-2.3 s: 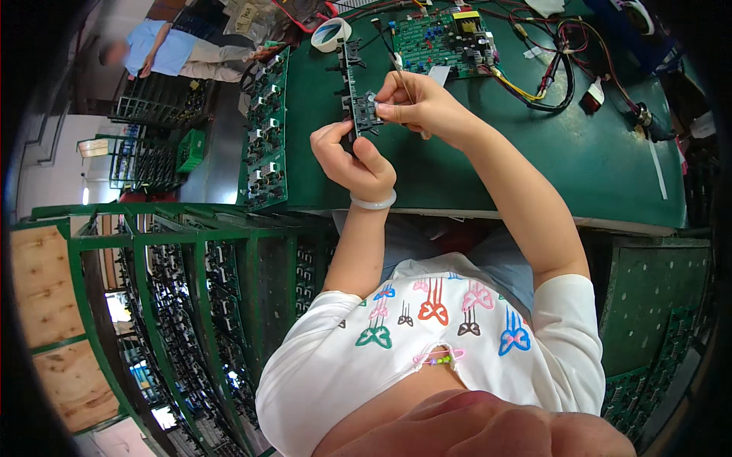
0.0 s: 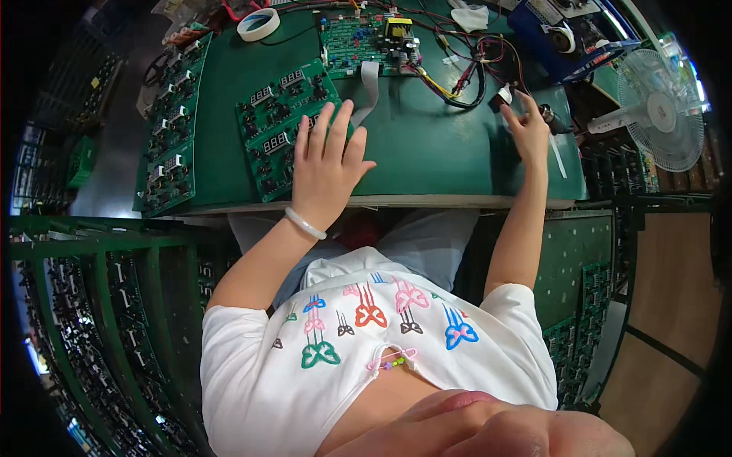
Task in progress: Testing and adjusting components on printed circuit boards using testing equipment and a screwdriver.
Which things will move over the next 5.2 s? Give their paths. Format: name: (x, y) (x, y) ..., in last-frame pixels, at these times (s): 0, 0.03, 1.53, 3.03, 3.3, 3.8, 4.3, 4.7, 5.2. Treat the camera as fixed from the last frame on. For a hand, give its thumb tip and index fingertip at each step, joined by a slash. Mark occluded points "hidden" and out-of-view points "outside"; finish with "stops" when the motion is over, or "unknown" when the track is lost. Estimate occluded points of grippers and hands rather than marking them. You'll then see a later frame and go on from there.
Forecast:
green circuit board panel with digit displays: (291, 126) (291, 127) (302, 128) (302, 128) (302, 128) (302, 128) (302, 128) (278, 129) (262, 122)
orange-handled screwdriver: hidden hidden (404, 123) (399, 122) (399, 122) (399, 123) (402, 123) (320, 175) (218, 242)
left hand: (363, 157)/(357, 133) (365, 163)/(359, 138) (260, 208)/(242, 215) (252, 208)/(236, 214) (247, 207)/(237, 214) (244, 209)/(238, 216) (250, 206)/(236, 214) (255, 203)/(232, 209) unknown
right hand: (506, 108)/(518, 98) (501, 106)/(514, 94) (400, 137)/(391, 135) (394, 138)/(387, 137) unknown

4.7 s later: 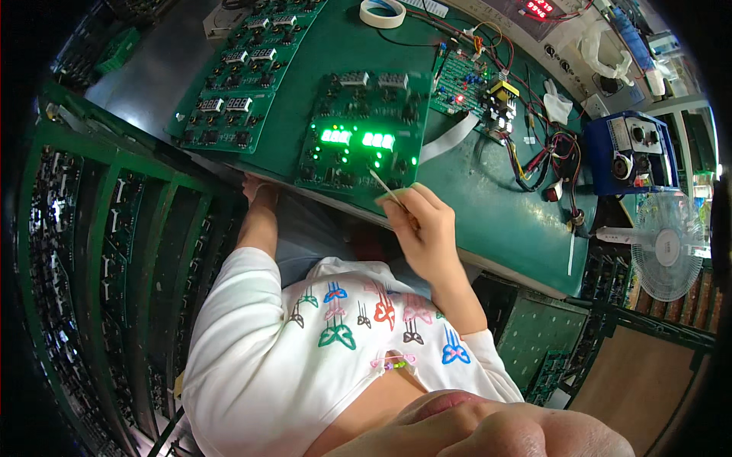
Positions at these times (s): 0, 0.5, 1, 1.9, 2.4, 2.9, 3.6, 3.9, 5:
green circuit board panel with digit displays: (366, 129) (357, 116) (357, 116) (357, 116) (357, 116) (360, 118) (375, 143) stops
orange-handled screwdriver: (396, 199) (270, 222) (215, 259) (261, 236) (428, 173) (426, 154) (451, 184) (458, 179) (478, 111)
right hand: (394, 206)/(391, 203) (282, 248)/(273, 241) (230, 270)/(231, 271) (258, 251)/(256, 263) (398, 174)/(404, 160) (403, 158)/(407, 147) (422, 190)/(428, 183) (418, 192)/(425, 182) (469, 132)/(466, 98)

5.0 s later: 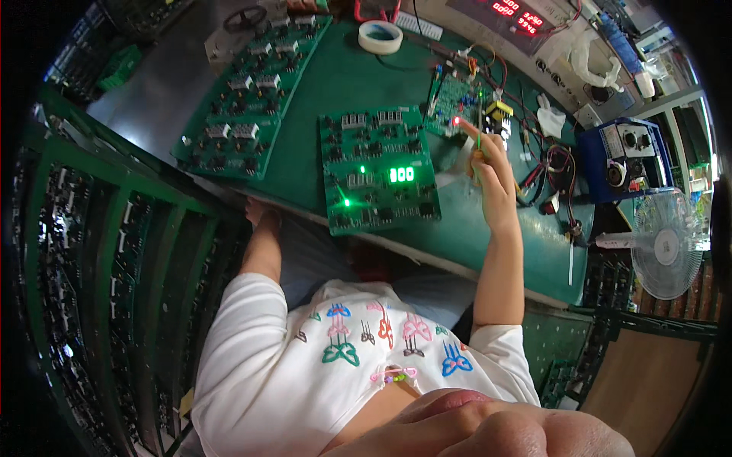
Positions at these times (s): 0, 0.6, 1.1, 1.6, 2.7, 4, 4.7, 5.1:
green circuit board panel with digit displays: (377, 167) (377, 167) (377, 167) (377, 167) (377, 167) (397, 162) (416, 171) (405, 170)
orange-handled screwdriver: (479, 139) (493, 135) (481, 132) (470, 138) (469, 135) (449, 208) (438, 207) (449, 193)
gray ribbon cable: (460, 166) (460, 166) (460, 166) (460, 166) (460, 166) (460, 166) (473, 180) (461, 170)
right hand: (471, 159)/(468, 127) (473, 131)/(485, 124) (472, 132)/(478, 122) (473, 143)/(465, 125) (474, 143)/(463, 123) (440, 204)/(433, 202) (421, 203)/(420, 215) (435, 192)/(437, 180)

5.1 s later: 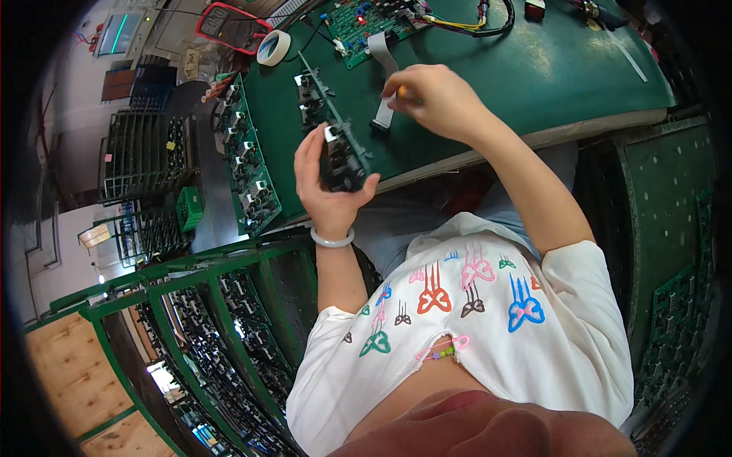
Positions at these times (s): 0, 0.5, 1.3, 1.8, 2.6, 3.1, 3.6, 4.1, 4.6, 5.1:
green circuit board panel with digit displays: (331, 126) (328, 135) (334, 123) (343, 98) (356, 87) (361, 80) (339, 107) (340, 126) stops
orange-handled screwdriver: (406, 94) (390, 114) (393, 100) (401, 73) (411, 72) (418, 69) (450, 50) (446, 62) (446, 71) (451, 76)
gray ribbon cable: (389, 69) (392, 63) (386, 58) (384, 42) (390, 41) (394, 41) (392, 63) stops
left hand: (380, 172)/(323, 128) (377, 200)/(312, 145) (391, 176)/(331, 133) (418, 154)/(355, 105) (426, 147)/(362, 94) (430, 141)/(372, 88) (385, 152)/(365, 102) (331, 166)/(310, 150) (335, 186)/(331, 172) (344, 188)/(339, 174)
right hand: (388, 106)/(387, 94) (389, 124)/(377, 115) (383, 120)/(377, 108) (381, 112)/(390, 87) (386, 104)/(399, 83) (393, 103)/(408, 80) (435, 1)/(430, 19) (422, 27)/(422, 37) (415, 52)/(418, 56) (419, 58)/(425, 61)

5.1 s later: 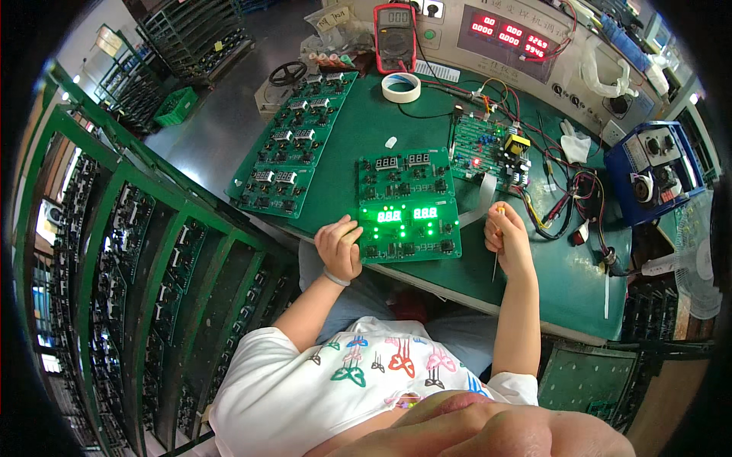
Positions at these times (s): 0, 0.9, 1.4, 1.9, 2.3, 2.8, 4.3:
orange-handled screwdriver: (499, 238) (498, 238) (497, 239) (498, 239) (497, 239) (498, 238) (471, 248)
right hand: (492, 209)/(493, 214) (492, 208)/(493, 211) (492, 208)/(492, 213) (492, 209)/(492, 212) (492, 210)/(491, 212) (491, 208)/(491, 212) (450, 244)/(452, 238)

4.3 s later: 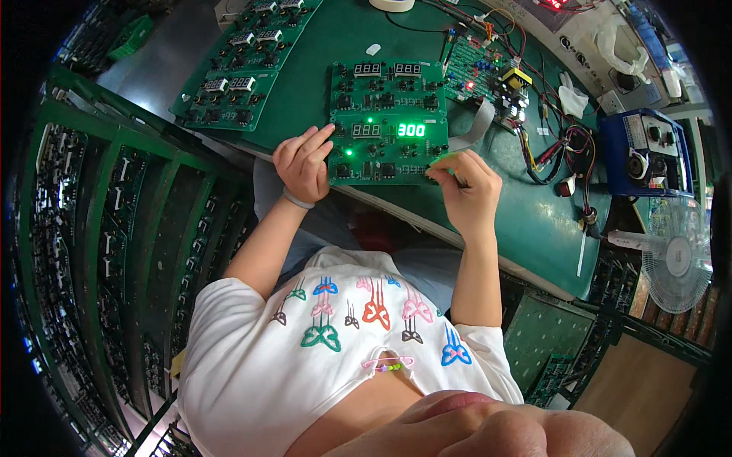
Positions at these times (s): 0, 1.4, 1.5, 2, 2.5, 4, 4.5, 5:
orange-handled screwdriver: (460, 179) (467, 173) (463, 176) (456, 171) (454, 173) hidden hidden (483, 164)
right hand: (435, 171)/(440, 165) (434, 170)/(453, 164) (433, 170)/(451, 165) (432, 163)/(448, 161) (434, 162)/(446, 160) (408, 151)/(454, 147) (407, 153)/(452, 148) (457, 155)/(487, 147)

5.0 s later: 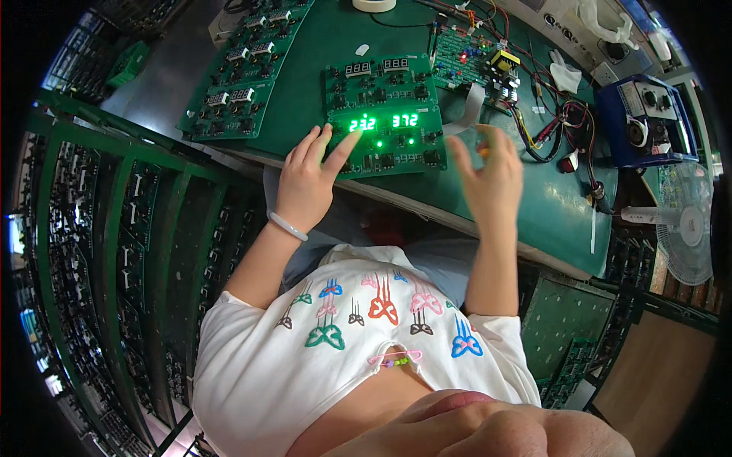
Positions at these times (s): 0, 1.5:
left hand: (326, 160)/(360, 130) (322, 151)/(337, 123)
right hand: (457, 142)/(485, 132) (622, 116)/(620, 111)

